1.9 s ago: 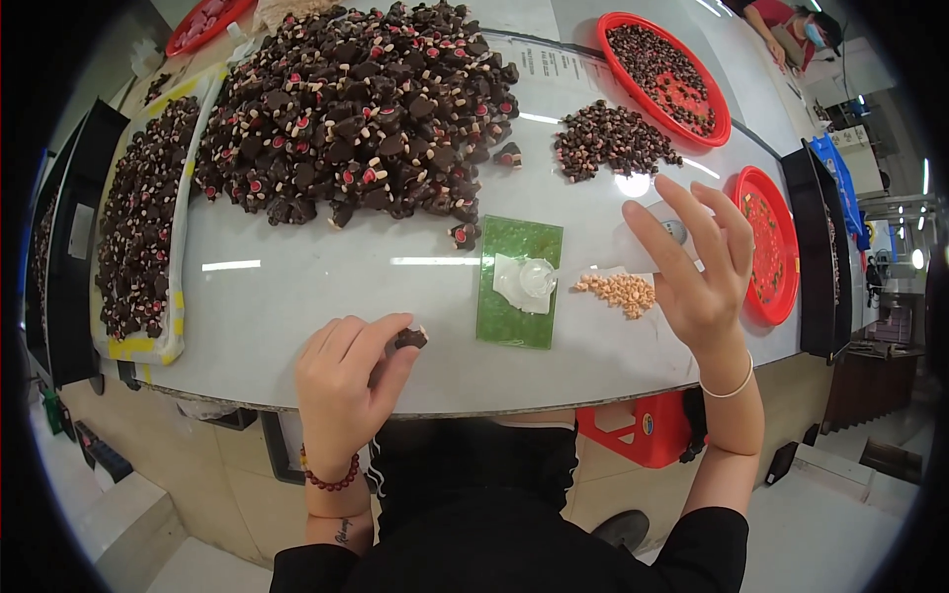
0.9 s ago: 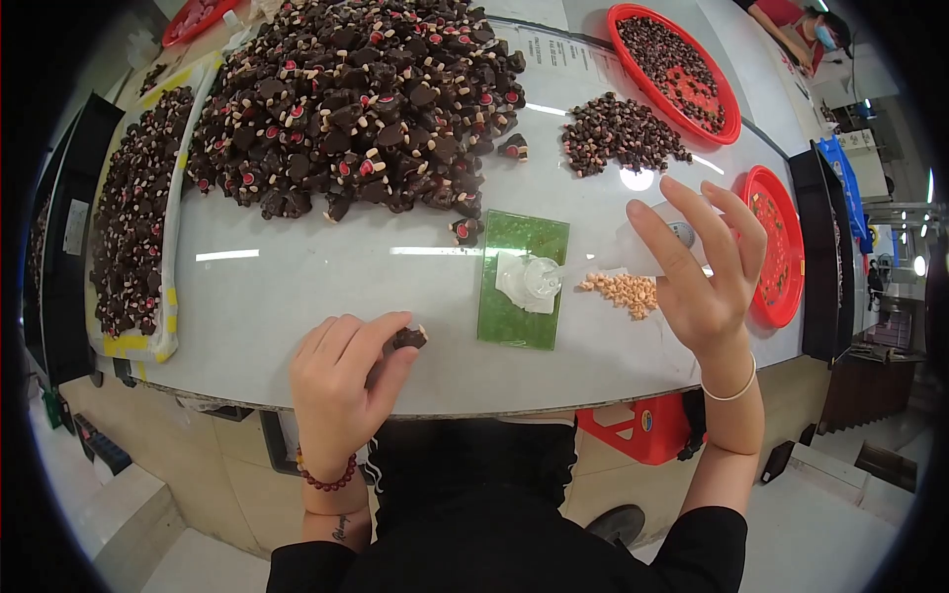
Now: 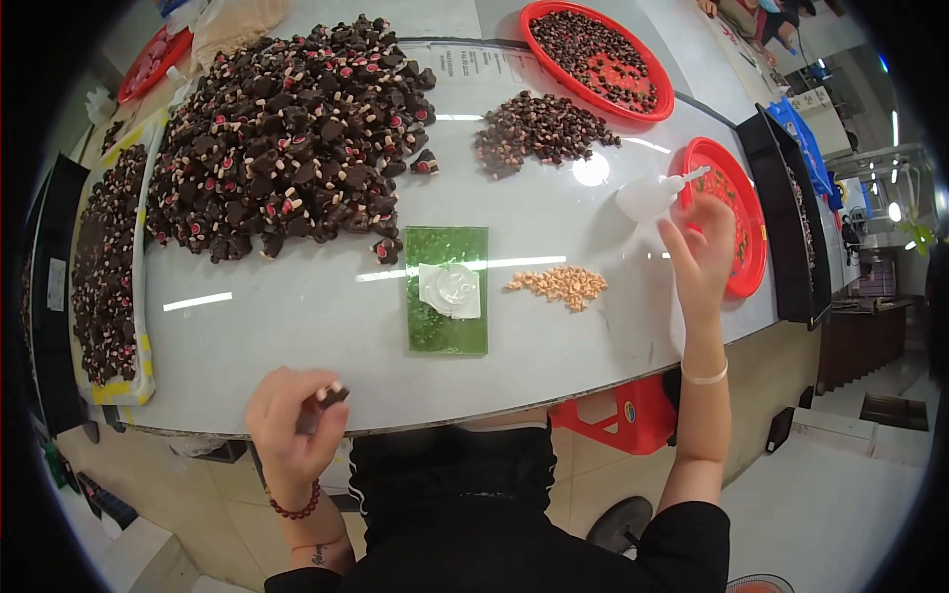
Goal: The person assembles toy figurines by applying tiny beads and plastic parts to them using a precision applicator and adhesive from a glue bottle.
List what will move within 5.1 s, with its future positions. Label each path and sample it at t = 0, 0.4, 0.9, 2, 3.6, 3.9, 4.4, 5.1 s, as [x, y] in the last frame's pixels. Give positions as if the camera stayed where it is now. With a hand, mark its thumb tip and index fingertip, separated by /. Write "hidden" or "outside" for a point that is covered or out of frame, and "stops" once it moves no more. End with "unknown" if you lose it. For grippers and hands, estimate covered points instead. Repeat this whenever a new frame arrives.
dark brown toy figurine: [331, 396] [419, 450] [470, 444] [466, 442] [477, 437] [483, 438] [493, 437] [426, 449]
tiny beige plastic part: hidden [605, 278] hidden [508, 457] [508, 438] [509, 433] [512, 427] hidden
left hand: [339, 398]/[328, 383] [417, 461]/[433, 434] [486, 455]/[496, 431] [489, 447]/[492, 445] [490, 477]/[463, 411] [496, 473]/[466, 409] [507, 457]/[479, 414] [396, 444]/[419, 431]
right hand: [660, 226]/[676, 203] [614, 293]/[618, 276] [591, 376]/[600, 363] [488, 445]/[503, 434] [505, 438]/[509, 427] [500, 432]/[508, 423] [501, 424]/[514, 420] [561, 148]/[566, 141]

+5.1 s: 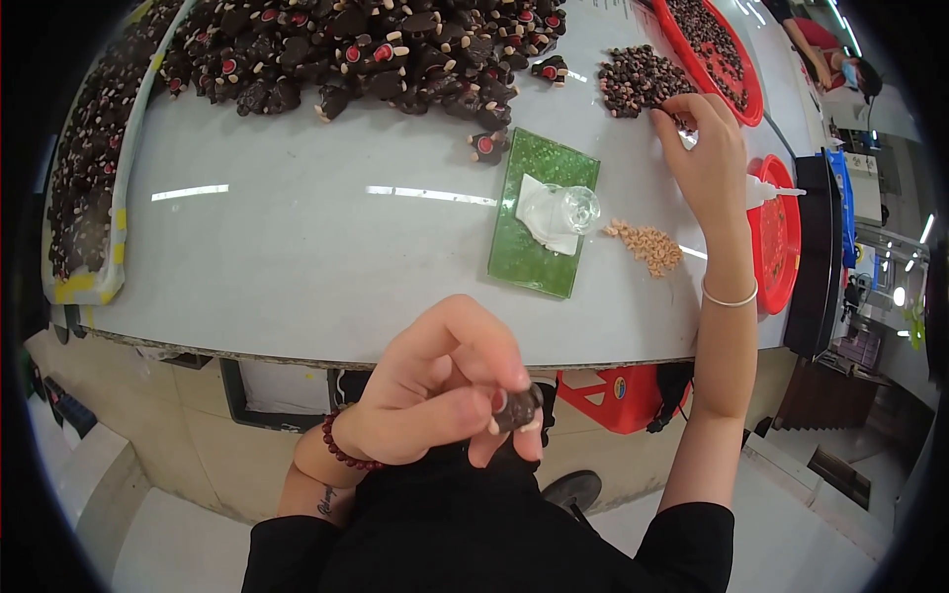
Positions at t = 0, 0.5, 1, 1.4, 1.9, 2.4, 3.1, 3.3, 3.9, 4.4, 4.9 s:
dark brown toy figurine: [515, 409] [503, 396] [546, 396] [531, 377] [503, 368] [489, 381] [535, 383] [545, 394] [549, 402] [204, 230] hidden
small dark brown plastic part: [655, 108] [648, 123] [621, 243] [568, 391] [556, 378] [600, 219] [565, 426] [564, 401] [561, 402] hidden hidden
left hand: [473, 397]/[509, 384] [499, 404]/[539, 393] [551, 409]/[549, 379] [551, 400]/[552, 380] [538, 404]/[533, 371] [505, 404]/[515, 352] [533, 426]/[533, 345] [541, 434]/[548, 359] [554, 420]/[559, 378] [218, 220]/[204, 189] [247, 128]/[239, 102]
right hand: [668, 113]/[673, 109] [657, 133]/[660, 127] [564, 396]/[569, 379] [571, 389]/[582, 376] [559, 369]/[559, 355] [615, 236]/[618, 226] [563, 395]/[573, 409] [565, 388]/[568, 400] [573, 392]/[571, 402] [595, 370]/[610, 375] [648, 333]/[660, 335]

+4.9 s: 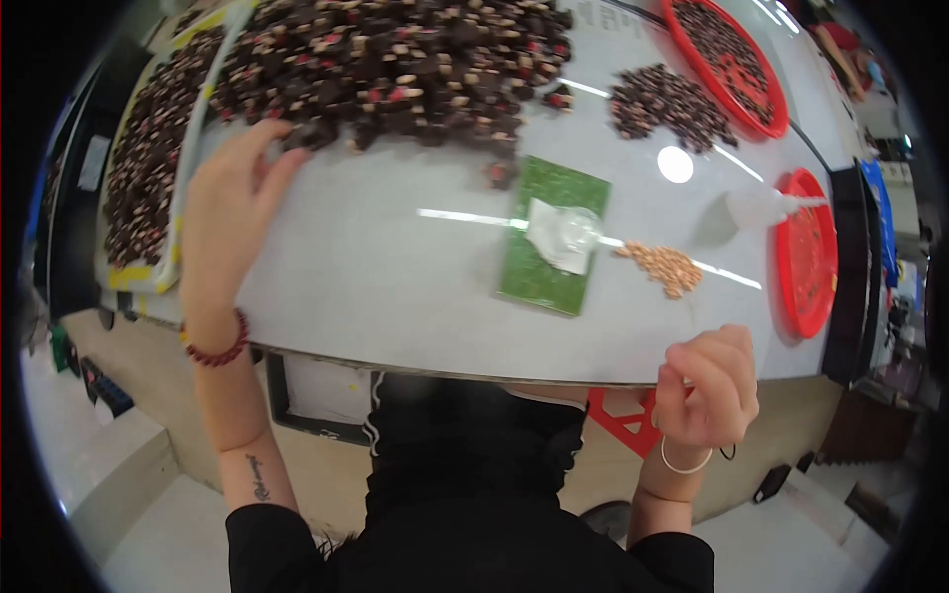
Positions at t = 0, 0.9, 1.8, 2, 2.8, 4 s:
dark brown toy figurine: [301, 138] [534, 412] [522, 379] [521, 391] [522, 389] [501, 381]
tiny beige plastic part: hidden [626, 403] [638, 296] [620, 258] [579, 415] hidden
left hand: [291, 156]/[283, 132] [560, 449]/[562, 423] [529, 389]/[574, 366] [530, 412]/[561, 391] [515, 422]/[517, 364] [503, 420]/[510, 361]
right hand: [661, 353]/[669, 354] [632, 377]/[647, 370] [646, 302]/[662, 278] [645, 259]/[652, 243] [555, 420]/[597, 403] [725, 209]/[719, 203]

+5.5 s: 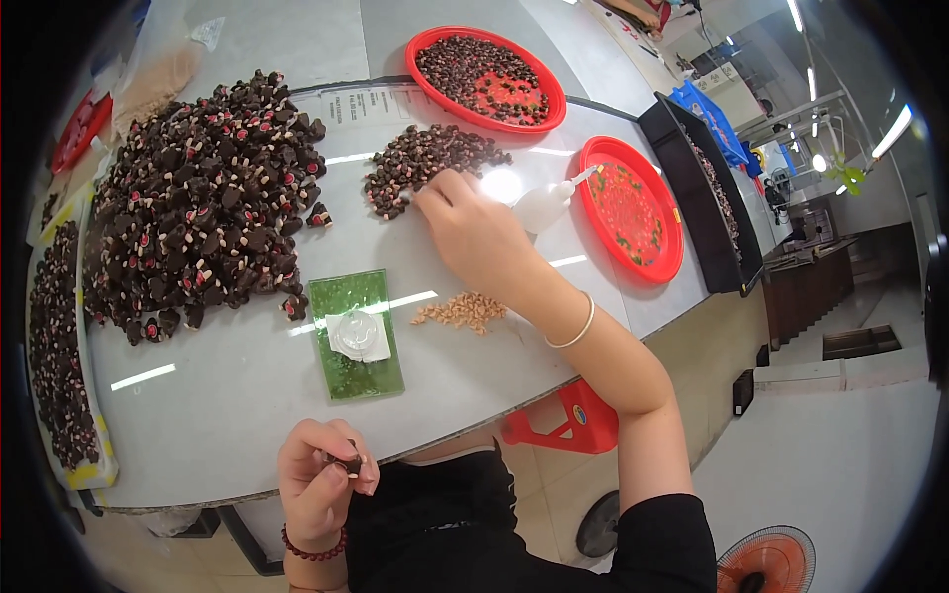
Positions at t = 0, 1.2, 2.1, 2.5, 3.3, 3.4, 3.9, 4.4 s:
dark brown toy figurine: [346, 463] [394, 461] [397, 450] [352, 448] [381, 458] [391, 462] [393, 473] [378, 480]
small dark brown plastic part: hidden hidden [416, 451] [407, 320] [403, 480] [404, 481] [408, 471] hidden
left hand: [335, 467]/[343, 453] [403, 465]/[409, 444] [416, 467]/[386, 444] [367, 460]/[356, 422] [390, 486]/[376, 424] [401, 490]/[387, 429] [410, 485]/[396, 449] [387, 492]/[377, 458]
right hand: [435, 216]/[428, 202] [417, 460]/[419, 479] [438, 438]/[419, 433] [420, 339]/[418, 327] [412, 457]/[397, 467] [414, 458]/[393, 468] [419, 460]/[407, 466] [418, 469]/[403, 477]

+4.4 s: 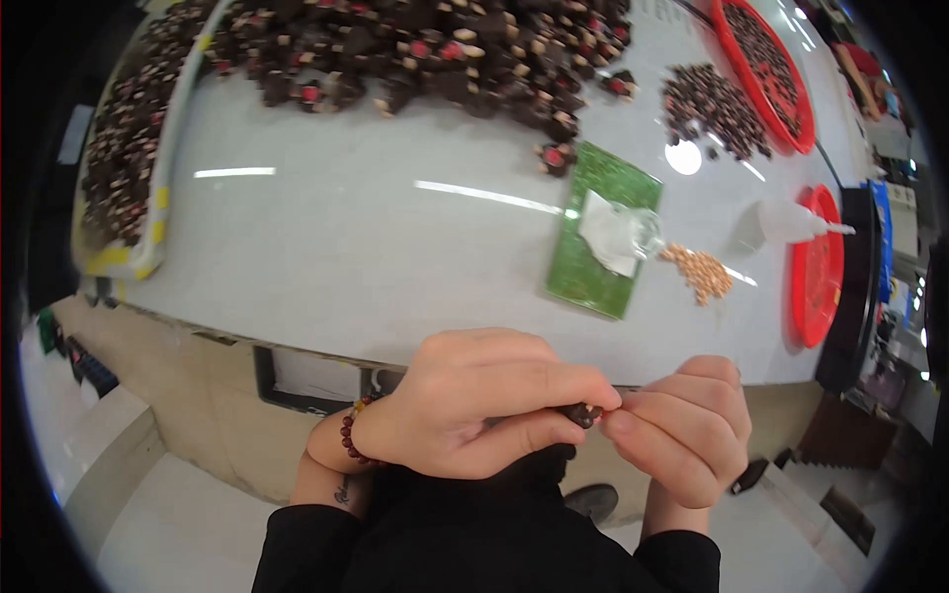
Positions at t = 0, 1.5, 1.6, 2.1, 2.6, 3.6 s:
dark brown toy figurine: hidden hidden [533, 467] [593, 483] [588, 403] [621, 404]
tiny beige plastic part: hidden [687, 303] [692, 314] [648, 249] [649, 416] hidden
left hand: [581, 433]/[592, 389] [432, 516]/[479, 462] [531, 530]/[575, 467] [574, 502]/[612, 475] [589, 432]/[608, 366] [597, 407]/[639, 389]
right hand: [614, 417]/[619, 426] [695, 310]/[704, 306] [693, 316]/[708, 311] [673, 248]/[679, 240] [636, 411]/[650, 407] [620, 395]/[652, 406]

